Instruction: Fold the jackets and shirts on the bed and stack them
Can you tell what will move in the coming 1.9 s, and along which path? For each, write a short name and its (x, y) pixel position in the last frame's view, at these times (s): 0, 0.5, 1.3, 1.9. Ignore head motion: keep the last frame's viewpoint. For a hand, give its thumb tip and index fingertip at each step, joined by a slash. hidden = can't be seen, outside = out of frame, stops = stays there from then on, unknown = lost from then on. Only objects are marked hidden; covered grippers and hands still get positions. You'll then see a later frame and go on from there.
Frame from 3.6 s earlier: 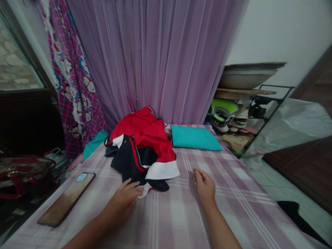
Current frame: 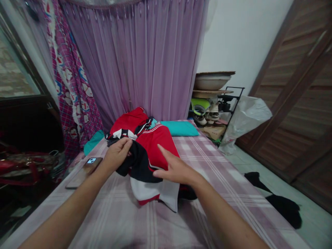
red, navy and white zip jacket: (153, 163) (176, 155) (179, 159) (166, 128)
left hand: (134, 142)/(134, 147) (129, 151)/(129, 148) (145, 148)/(147, 142) (117, 90)/(118, 90)

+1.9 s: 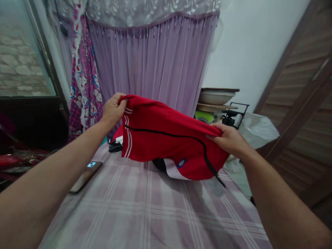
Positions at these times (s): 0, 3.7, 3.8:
red, navy and white zip jacket: (169, 140) (156, 150) (157, 149)
left hand: (126, 99)/(127, 99) (142, 184)/(147, 173) (142, 184)/(147, 174)
right hand: (206, 135)/(204, 131) (204, 170)/(199, 164) (200, 171)/(196, 162)

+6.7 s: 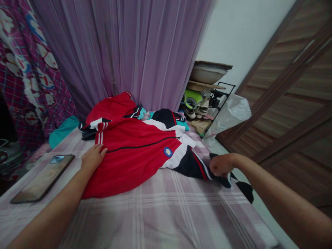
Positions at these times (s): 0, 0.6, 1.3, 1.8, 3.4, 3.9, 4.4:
left hand: (105, 148)/(104, 145) (118, 182)/(120, 170) (118, 183)/(119, 176) (104, 198)/(111, 189) unknown
right hand: (209, 169)/(212, 166) (193, 169)/(184, 157) (184, 159)/(180, 160) unknown

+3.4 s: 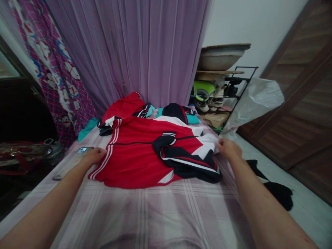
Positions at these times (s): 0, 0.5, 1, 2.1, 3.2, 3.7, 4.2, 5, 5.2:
red, navy and white zip jacket: (153, 147) (152, 148) (152, 148) (152, 155) hidden (153, 150) (153, 146) stops
right hand: (215, 143)/(216, 145) (204, 142)/(208, 141) (210, 140)/(214, 141) (191, 134)/(193, 130) unknown

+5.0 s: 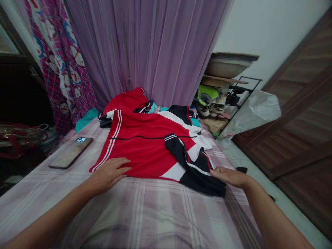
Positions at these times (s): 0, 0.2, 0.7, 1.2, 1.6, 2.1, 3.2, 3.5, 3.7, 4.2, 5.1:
red, navy and white zip jacket: (153, 142) (154, 142) (154, 143) (153, 142) (154, 142) (153, 147) (154, 149) (151, 152) (152, 152) (150, 149) (151, 145)
left hand: (125, 174)/(131, 170) (123, 177)/(129, 166) (101, 159)/(101, 157) (106, 160)/(98, 162) (109, 157)/(102, 153) (95, 163)/(91, 156) (112, 133)/(105, 132) unknown
right hand: (207, 171)/(218, 182) (203, 176)/(206, 175) (209, 185)/(212, 192) (203, 157)/(203, 159) (201, 157)/(207, 154) (205, 162)/(207, 158) (192, 138)/(192, 136) (186, 135)/(187, 130) (184, 134)/(188, 132) (180, 131)/(181, 127) (160, 153)/(160, 146)

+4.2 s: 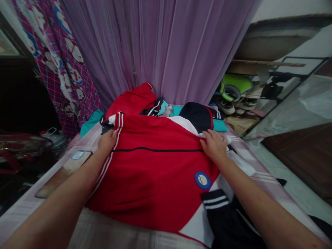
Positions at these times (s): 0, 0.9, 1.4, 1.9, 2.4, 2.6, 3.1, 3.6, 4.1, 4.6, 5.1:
red, navy and white zip jacket: (161, 160) (163, 156) (163, 156) (162, 164) (163, 165) (164, 162) (165, 153) stops
left hand: (116, 131)/(115, 133) (123, 146)/(117, 137) (133, 175)/(134, 158) (114, 212)/(118, 198) (114, 213)/(121, 194) (116, 189)/(120, 183) (116, 172)/(112, 167) (97, 167)/(98, 164) (106, 162)/(102, 161) (131, 176)/(134, 162) (138, 172)/(141, 160)
right hand: (200, 139)/(201, 133) (176, 172)/(175, 159) (206, 171)/(205, 159) (211, 203)/(204, 187) (234, 196)/(231, 192) (244, 119)/(242, 114) (236, 149)/(237, 151) (246, 167)/(243, 162) (241, 172)/(243, 167) (204, 173)/(203, 161) (219, 133)/(216, 132)

